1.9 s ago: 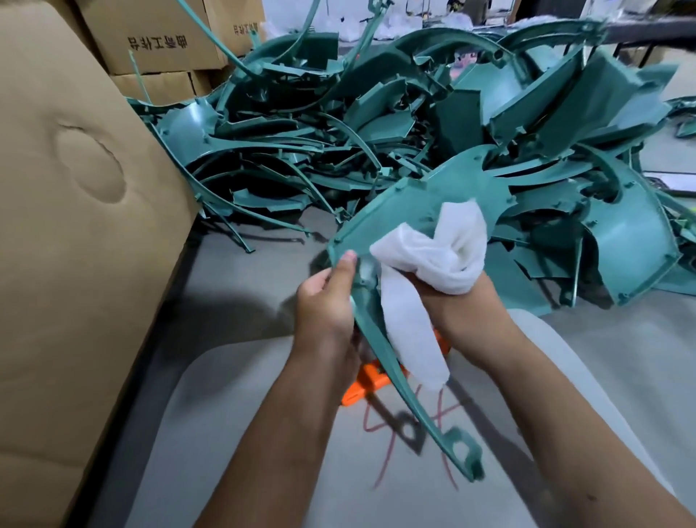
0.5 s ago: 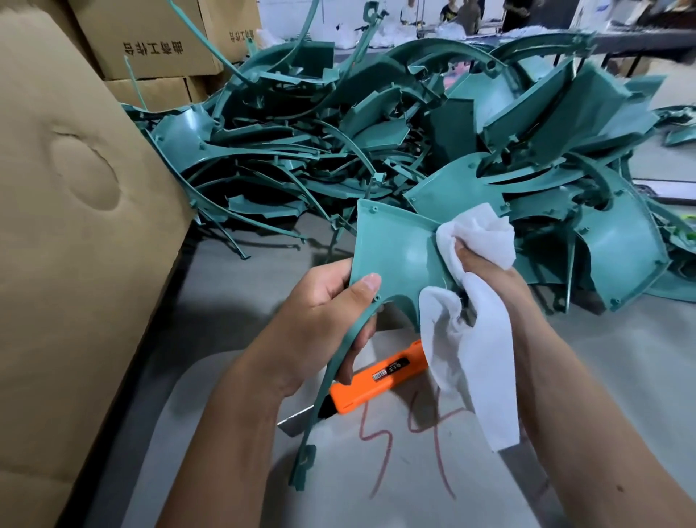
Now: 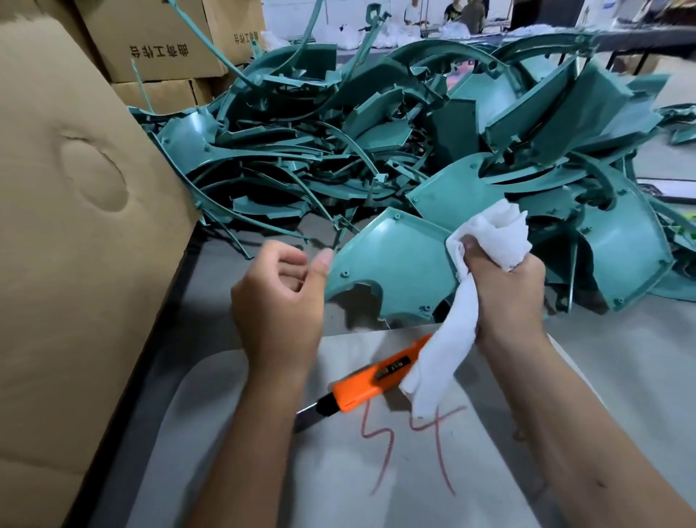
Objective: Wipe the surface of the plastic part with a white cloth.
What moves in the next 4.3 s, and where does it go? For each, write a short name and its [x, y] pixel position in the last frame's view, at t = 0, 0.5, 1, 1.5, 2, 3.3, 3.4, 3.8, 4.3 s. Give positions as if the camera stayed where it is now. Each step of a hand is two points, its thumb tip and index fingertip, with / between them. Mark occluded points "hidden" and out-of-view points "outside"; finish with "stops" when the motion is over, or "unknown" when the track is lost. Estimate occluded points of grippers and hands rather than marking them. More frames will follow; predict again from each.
green curved plastic part: [394, 261] [371, 237] [358, 245] [385, 232] [340, 228] [385, 258] [378, 259] [380, 262] [323, 229]
white cloth: [473, 278] [441, 321] [433, 323] [449, 309] [445, 294] [447, 306] [440, 317] [442, 326] [466, 326]
left hand: [319, 250]/[306, 268] [376, 263]/[354, 259] [348, 277]/[348, 249] [385, 260]/[358, 246] [340, 258]/[317, 234] [354, 255]/[344, 245] [352, 260]/[342, 253] [349, 260]/[341, 246] [287, 245]/[272, 236]
right hand: [464, 245]/[466, 249] [439, 256]/[449, 281] [415, 272]/[431, 304] [457, 256]/[464, 288] [456, 236]/[454, 246] [446, 279]/[425, 248] [433, 294]/[406, 234] [419, 259]/[408, 254] [454, 260]/[444, 253]

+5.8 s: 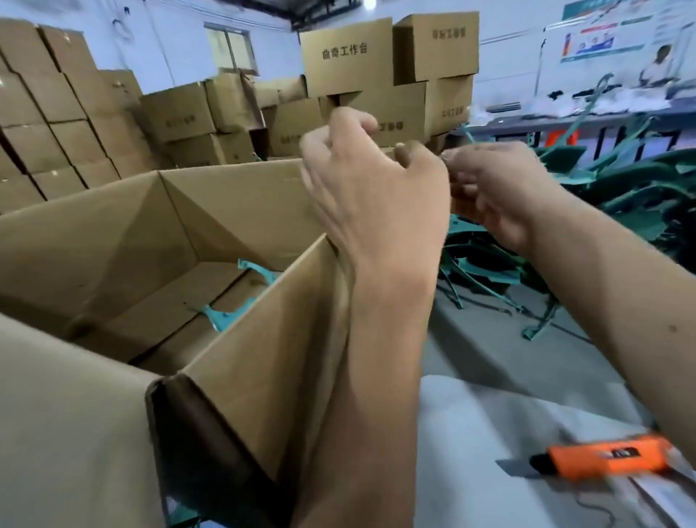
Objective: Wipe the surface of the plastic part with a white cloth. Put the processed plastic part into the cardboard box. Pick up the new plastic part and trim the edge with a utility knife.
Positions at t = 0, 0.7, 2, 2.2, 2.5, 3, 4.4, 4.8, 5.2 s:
orange utility knife: [593, 461] [614, 412] [599, 391] [599, 391] [599, 391] [599, 391] [642, 335] [639, 338] [652, 334]
green curved plastic part: hidden outside [690, 303] [636, 305] outside [543, 292] [546, 305] [578, 321] [579, 318]
left hand: [400, 143]/[382, 118] [587, 400]/[635, 408] [602, 312]/[612, 308] [557, 302]/[562, 299] [627, 325]/[650, 317] [509, 296]/[506, 298] [516, 302]/[527, 325] [550, 317]/[557, 342] [552, 321]/[562, 349]
right hand: [441, 164]/[433, 171] outside outside outside outside outside [646, 349]/[637, 363] [642, 349]/[644, 369] [658, 345]/[639, 321]

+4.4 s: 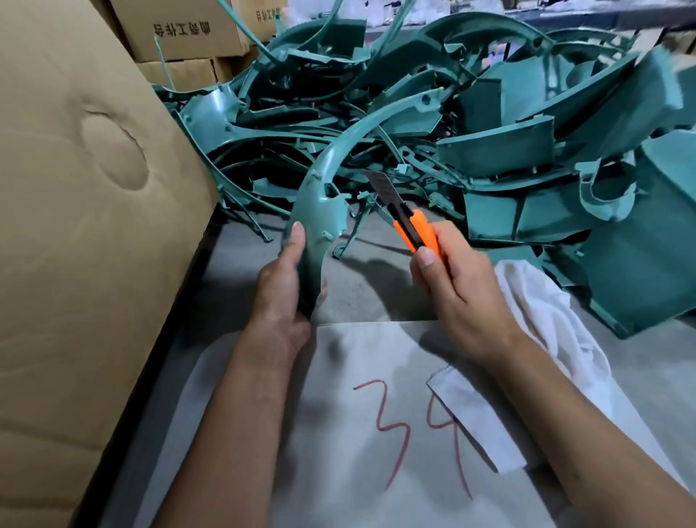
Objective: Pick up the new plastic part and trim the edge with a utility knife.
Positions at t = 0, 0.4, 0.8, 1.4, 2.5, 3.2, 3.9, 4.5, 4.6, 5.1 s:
orange utility knife: [413, 231] [411, 234] [421, 227] [421, 226] [439, 218] [518, 188] [591, 224] [434, 223] [419, 233] [448, 224]
green curved plastic part: [318, 218] [346, 232] [350, 227] [352, 243] hidden [359, 259] [439, 242] [325, 228] [324, 228] [313, 229]
left hand: [302, 222]/[320, 246] [335, 232]/[347, 259] [342, 235]/[350, 266] [352, 251]/[357, 270] unknown
right hand: [420, 245]/[416, 261] [416, 246]/[422, 266] [428, 238]/[414, 215] [425, 233]/[432, 215] [437, 229]/[448, 212] [511, 202]/[529, 189] [536, 195]/[543, 214] [433, 232]/[438, 251] [416, 244]/[423, 253] [444, 234]/[461, 236]

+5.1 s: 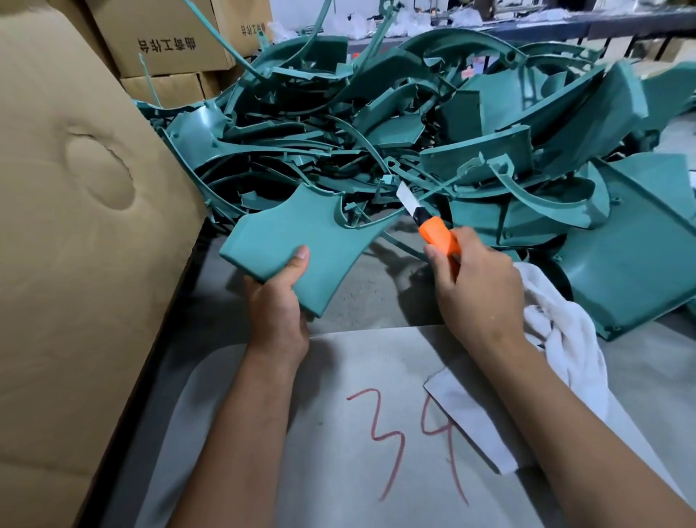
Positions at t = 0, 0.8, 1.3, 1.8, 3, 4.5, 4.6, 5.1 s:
orange utility knife: [435, 233] [420, 237] [443, 226] [435, 234] [419, 238] [462, 218] [462, 219] [485, 202]
green curved plastic part: [302, 242] [290, 241] [283, 243] [286, 234] [289, 231] [266, 226] [266, 227] [254, 249]
left hand: [308, 252]/[283, 239] [297, 250]/[264, 243] [289, 252]/[256, 245] [289, 245]/[253, 243] [293, 242]/[275, 222] [273, 240]/[235, 220] [275, 240]/[236, 222] [251, 254]/[242, 237]
right hand: [432, 243]/[448, 244] [419, 248]/[429, 245] [443, 235]/[454, 237] [436, 244]/[449, 251] [419, 248]/[423, 274] [467, 225]/[476, 237] [466, 228]/[476, 238] [491, 215]/[486, 212]

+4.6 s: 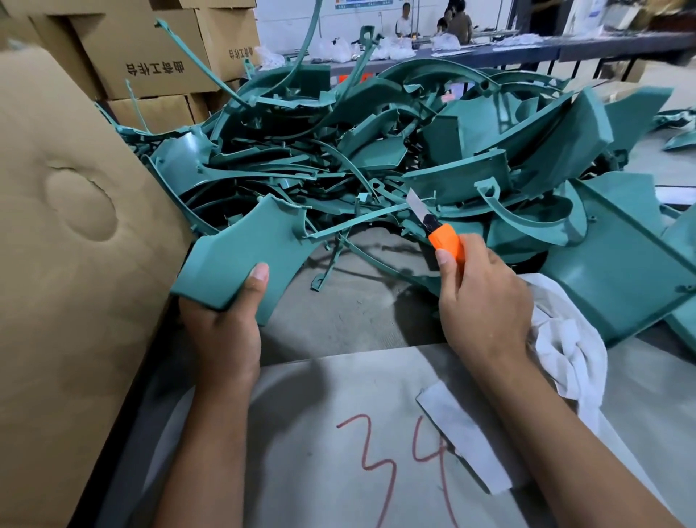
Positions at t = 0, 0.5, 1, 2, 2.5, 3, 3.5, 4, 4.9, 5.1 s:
orange utility knife: [445, 240] [465, 224] [415, 288] [375, 287] [405, 258] [378, 282] [418, 254] [418, 255] [391, 287] [388, 286]
green curved plastic part: [250, 253] [239, 274] [349, 282] [333, 254] [337, 260] [365, 254] [345, 264] [333, 258] [367, 271] [362, 268]
left hand: [259, 266]/[220, 248] [236, 280]/[227, 262] [333, 293]/[346, 275] [328, 278]/[326, 305] [340, 274]/[341, 281] [361, 291]/[362, 296] [350, 277]/[348, 277] [324, 280]/[313, 304] [358, 300]/[357, 294] [349, 296]/[342, 317]
right hand: [449, 249]/[459, 257] [471, 237]/[467, 233] [372, 291]/[395, 275] [377, 286]/[384, 299] [404, 262]/[415, 283] [372, 284]/[393, 293] [415, 255]/[432, 281] [415, 255]/[431, 280] [393, 283]/[408, 307] [387, 287]/[406, 307]

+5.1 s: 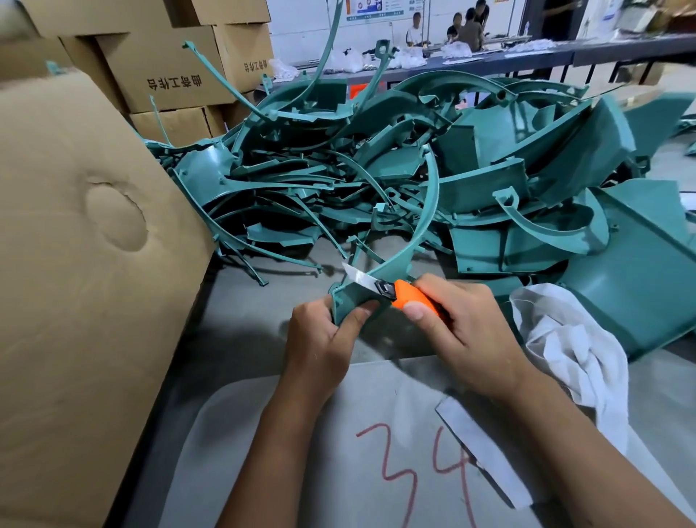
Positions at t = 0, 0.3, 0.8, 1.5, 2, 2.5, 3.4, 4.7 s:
orange utility knife: [408, 295] [377, 316] [387, 304] [428, 270] [451, 254] [480, 250] [462, 260] [401, 309]
green curved plastic part: [381, 277] [368, 278] [359, 269] [353, 289] [326, 302] [301, 309] [360, 279] [322, 264]
left hand: [368, 304]/[360, 326] [349, 315]/[355, 325] [353, 290]/[337, 328] [356, 308]/[361, 290] [296, 323]/[315, 285] [280, 326]/[274, 303] [332, 294]/[341, 266] [301, 271]/[294, 262]
right hand: [407, 296]/[425, 317] [376, 315]/[389, 321] [387, 304]/[395, 337] [425, 271]/[432, 303] [451, 255]/[449, 272] [481, 250]/[481, 270] [424, 274]/[435, 270] [384, 310]/[409, 331]

